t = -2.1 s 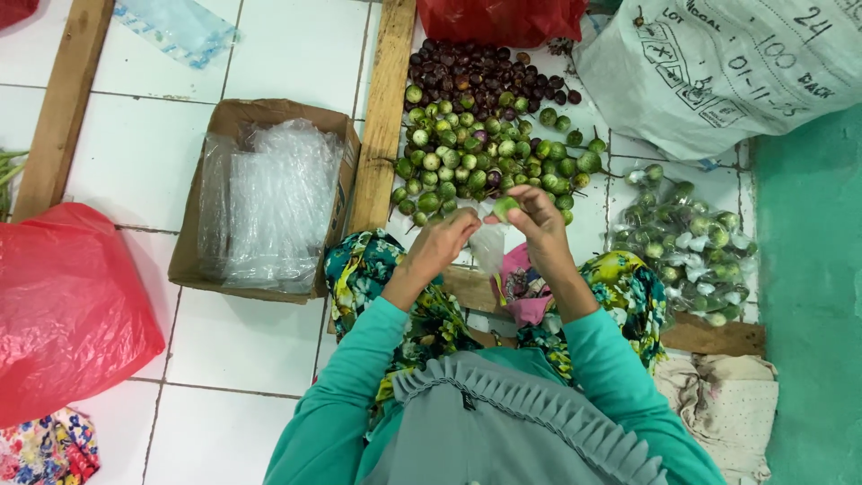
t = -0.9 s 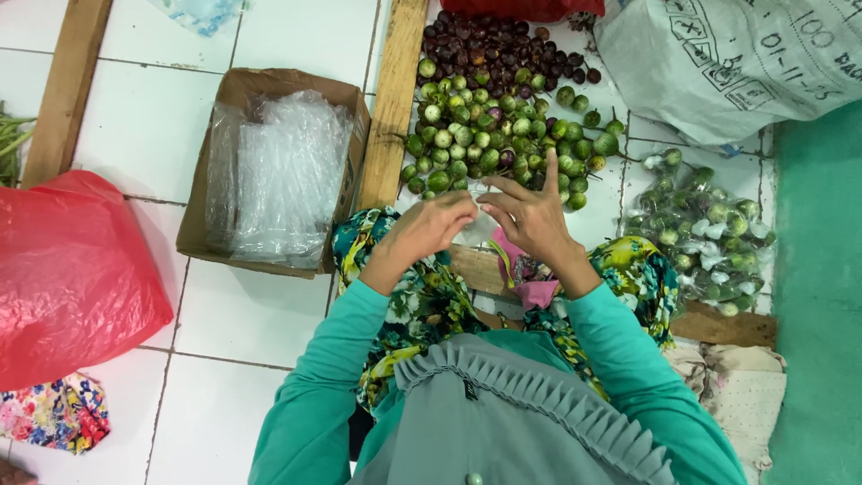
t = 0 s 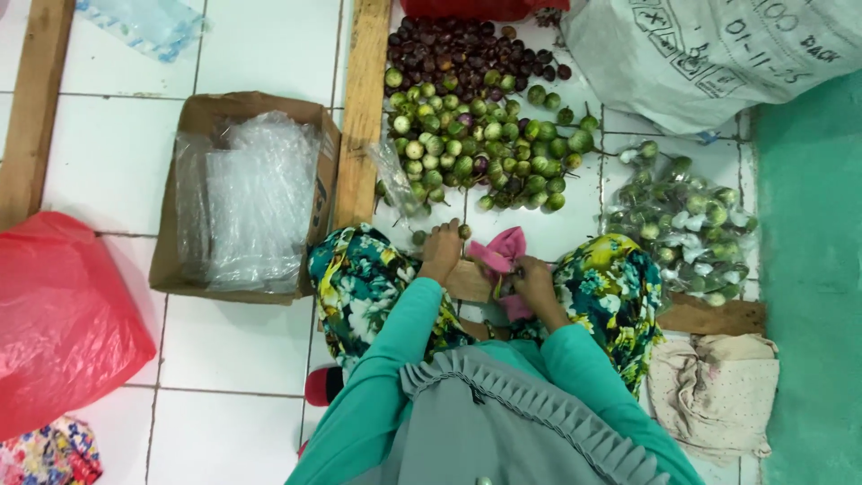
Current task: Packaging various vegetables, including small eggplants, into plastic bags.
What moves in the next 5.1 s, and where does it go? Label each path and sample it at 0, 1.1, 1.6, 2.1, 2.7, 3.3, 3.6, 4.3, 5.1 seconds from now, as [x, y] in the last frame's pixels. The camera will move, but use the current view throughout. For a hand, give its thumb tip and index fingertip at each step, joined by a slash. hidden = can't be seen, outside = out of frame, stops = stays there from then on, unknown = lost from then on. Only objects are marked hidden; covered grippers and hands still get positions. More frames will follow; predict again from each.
pink cloth: [502, 263] [472, 250] [465, 221] [482, 240] [526, 242] stops
clear plastic bag: [397, 186] [397, 186] [397, 186] [397, 186] [397, 186] [399, 181] [434, 205] [428, 229] [419, 200]
small green eggplant: [463, 232] [462, 254] [455, 257] [467, 266] [468, 260] [474, 253] [489, 209] [445, 204] [432, 231]
left hand: [462, 241]/[456, 222] [476, 249]/[470, 231] [468, 257]/[460, 238] [477, 263]/[473, 253] [457, 253]/[467, 260] [390, 183]/[384, 183] [425, 221]/[420, 220] [427, 239]/[422, 239] [411, 216]/[408, 216]
right hand: [513, 277]/[515, 265] [475, 245]/[476, 235] [464, 253]/[475, 222] [482, 242]/[489, 220] [475, 252]/[466, 251] [488, 246]/[479, 248] [506, 203]/[500, 215] [443, 196]/[454, 189] [499, 195]/[495, 185]

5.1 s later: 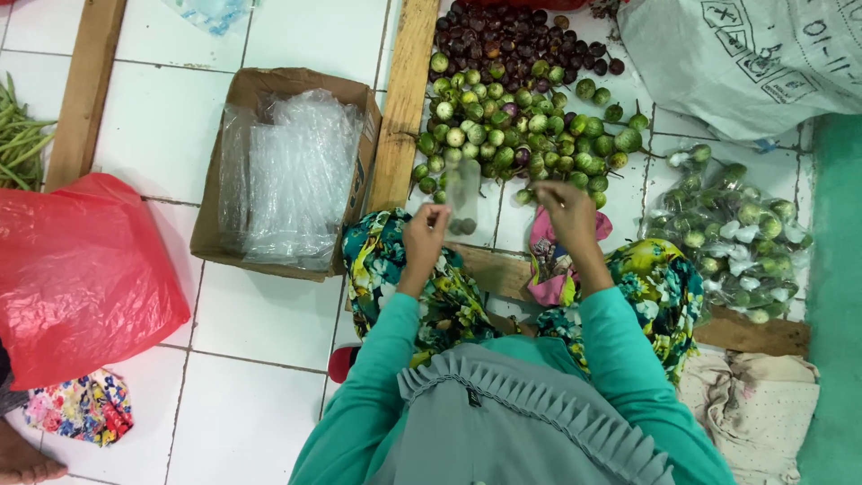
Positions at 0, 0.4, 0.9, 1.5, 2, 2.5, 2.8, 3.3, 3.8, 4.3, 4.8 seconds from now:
pink cloth: [555, 256] [570, 229] [568, 232] [594, 239] [559, 247] [541, 280] [521, 315] [513, 294] [539, 293] [588, 251] [567, 263]
clear plastic bag: [462, 195] [459, 156] [449, 184] [445, 164] [535, 233] [535, 233] [535, 233] [535, 233] [535, 233] [535, 233] [558, 233]
small green eggplant: [457, 226] [470, 208] hidden hidden [470, 223] stops
small green eggplant: [467, 226] hidden hidden hidden [484, 214] stops
small green eggplant: hidden hidden hidden [451, 163] [518, 232] [519, 263] [502, 293] [505, 295] [509, 296] [507, 279] [559, 225]
left hand: [448, 210]/[444, 209] [459, 179]/[455, 169] [460, 190]/[452, 173] [462, 171]/[458, 175] [521, 243]/[521, 234] [508, 261]/[508, 267] [492, 281]/[493, 283] [505, 307]/[502, 278] [504, 293]/[509, 290] [504, 274]/[503, 281] [522, 227]/[528, 212]
right hand: [541, 194]/[537, 184] [537, 263]/[540, 239] [542, 268]/[542, 245] [588, 243]/[589, 224] [542, 231]/[542, 222] [533, 274]/[536, 261] [516, 290]/[525, 291] [503, 295]/[510, 282] [546, 274]/[543, 270] [557, 272]/[555, 260] [584, 239]/[588, 231]

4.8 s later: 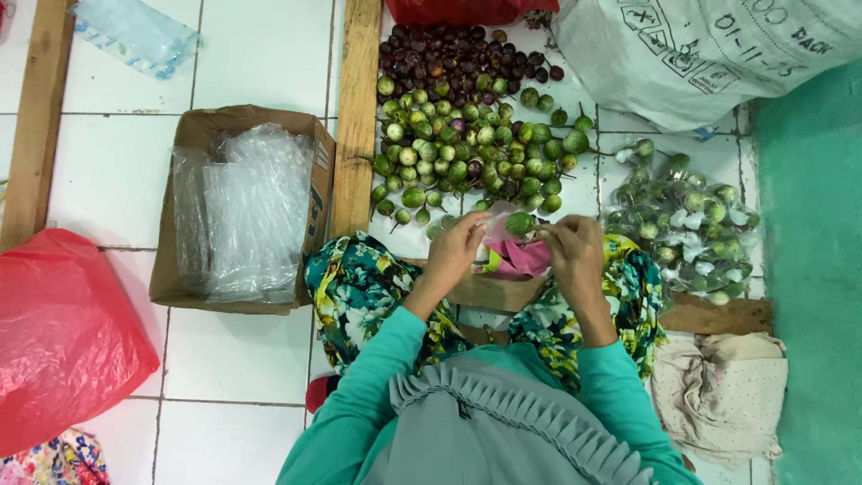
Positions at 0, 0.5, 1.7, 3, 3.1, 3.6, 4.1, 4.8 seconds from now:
clear plastic bag: [496, 229] [475, 220] [363, 241] [433, 303] [435, 305] [431, 316] [439, 337] [454, 300]
small green eggplant: [435, 230] hidden hidden [444, 364] [444, 361] hidden hidden hidden
small green eggplant: [519, 225] [486, 212] hidden hidden hidden hidden hidden hidden
left hand: [485, 230]/[490, 215] [468, 211]/[475, 207] [447, 247]/[404, 181] [476, 307]/[479, 322] [474, 313]/[473, 328] [459, 304]/[456, 325] [465, 312]/[460, 341] [461, 290]/[463, 270]
right hand: [544, 236]/[547, 227] [500, 211]/[503, 200] [431, 224]/[435, 216] [460, 280]/[460, 271] [478, 261]/[476, 259] [481, 305]/[456, 273] [498, 333]/[497, 331] [468, 277]/[464, 275]

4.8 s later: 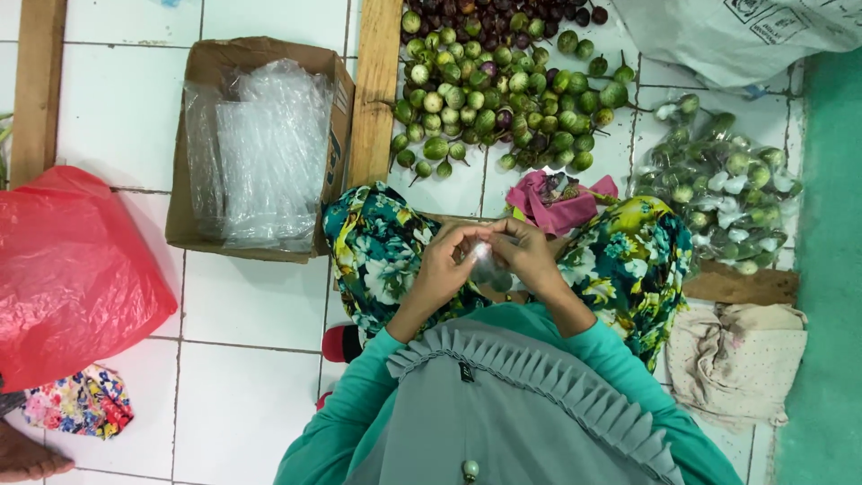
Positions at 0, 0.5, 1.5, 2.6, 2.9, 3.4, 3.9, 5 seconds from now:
clear plastic bag: [488, 263] [480, 262] [484, 257] [600, 217] [628, 183] [672, 146] hidden hidden
left hand: [482, 250]/[486, 229] [476, 247]/[469, 241] [476, 236]/[478, 235] [585, 216]/[591, 213] [611, 177]/[624, 161] [644, 166]/[663, 128] [585, 151]/[589, 123] [307, 224]/[289, 213]
right hand: [489, 237]/[485, 235] [478, 265]/[481, 235] [491, 253]/[500, 216] [607, 216]/[620, 211] [653, 176]/[654, 164] [696, 138]/[692, 130] [618, 129]/[611, 121] [317, 227]/[307, 218]

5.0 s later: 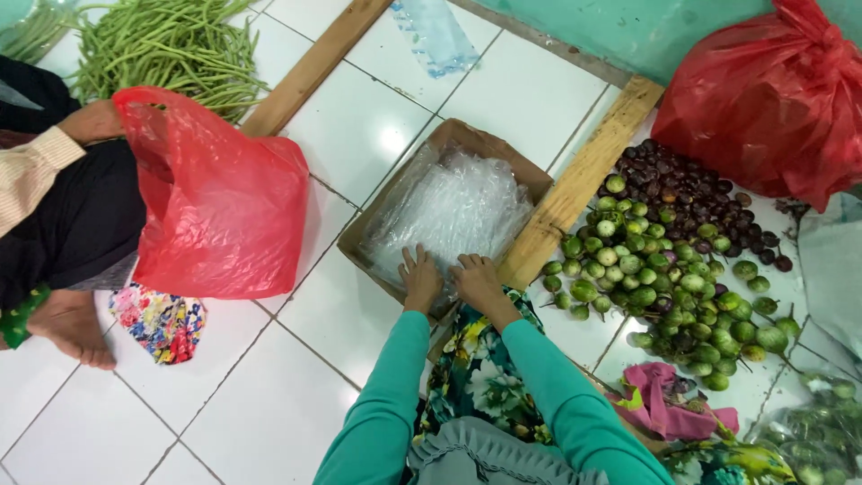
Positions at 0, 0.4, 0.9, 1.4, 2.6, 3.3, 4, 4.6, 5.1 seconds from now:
pink cloth: [667, 401] [667, 401] [667, 401] [690, 382] [669, 390] [676, 414] [697, 435] [701, 423] [705, 392]
clear plastic bag: hidden [443, 267] [563, 307] [609, 358] [609, 358] [609, 358] [609, 358] [609, 358] [579, 365]
small green eggplant: hidden hidden hidden [554, 280] hidden hidden [626, 400] [592, 368] [618, 389]
left hand: [435, 269]/[427, 251] [429, 267]/[426, 247] [571, 384]/[582, 357] [550, 291]/[560, 279] [612, 384]/[608, 357] [635, 407]/[640, 383] [643, 409]/[637, 393] [604, 386]/[598, 346] [571, 308]/[556, 294]
right hand: [455, 280]/[451, 268] [460, 273]/[453, 261] [574, 310]/[572, 300] [639, 370]/[659, 360] [642, 384]/[659, 362] [639, 388]/[652, 373] [652, 397]/[670, 391] [641, 384]/[654, 380] [642, 384]/[632, 383]

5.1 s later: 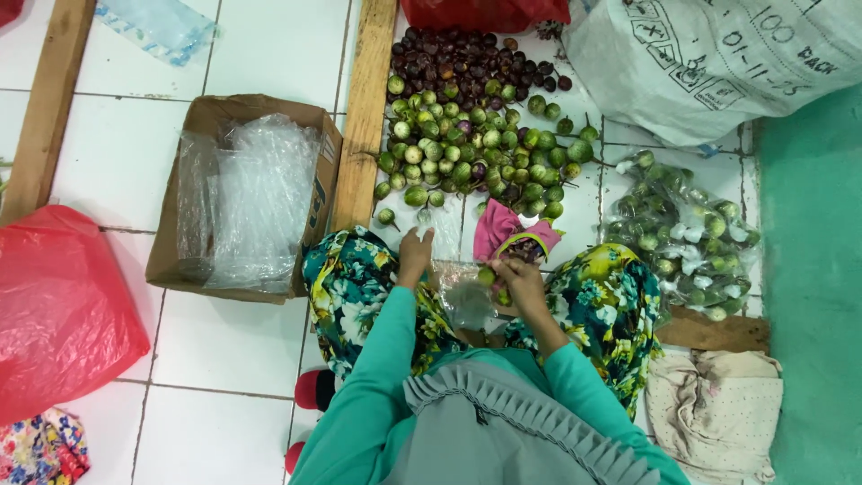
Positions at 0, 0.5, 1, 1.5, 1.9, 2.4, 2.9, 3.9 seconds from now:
pink cloth: [512, 234] [512, 234] [512, 234] [512, 234] [512, 234] [504, 246] [478, 263] [500, 271]
clear plastic bag: [451, 273] [471, 269] [464, 262] [456, 255] [458, 281] [468, 317] stops
small green eggplant: [486, 276] [514, 234] [478, 256] [456, 258] [461, 260] [466, 261] hidden hidden
small green eggplant: [385, 216] [385, 216] [385, 216] [385, 216] [383, 219] [396, 217] [420, 232] [482, 273]
left hand: [431, 228]/[415, 223] [460, 252]/[457, 251] [456, 259]/[454, 258] [431, 235]/[437, 232] [381, 230]/[370, 211] [403, 225]/[389, 209] [491, 273]/[474, 231] [497, 283]/[502, 269]
right hand: [496, 261]/[492, 264] [537, 228]/[530, 228] [482, 250]/[480, 240] [470, 259]/[474, 252] [497, 260]/[491, 259] [509, 265]/[505, 251] [478, 261]/[485, 234] [501, 270]/[523, 225]

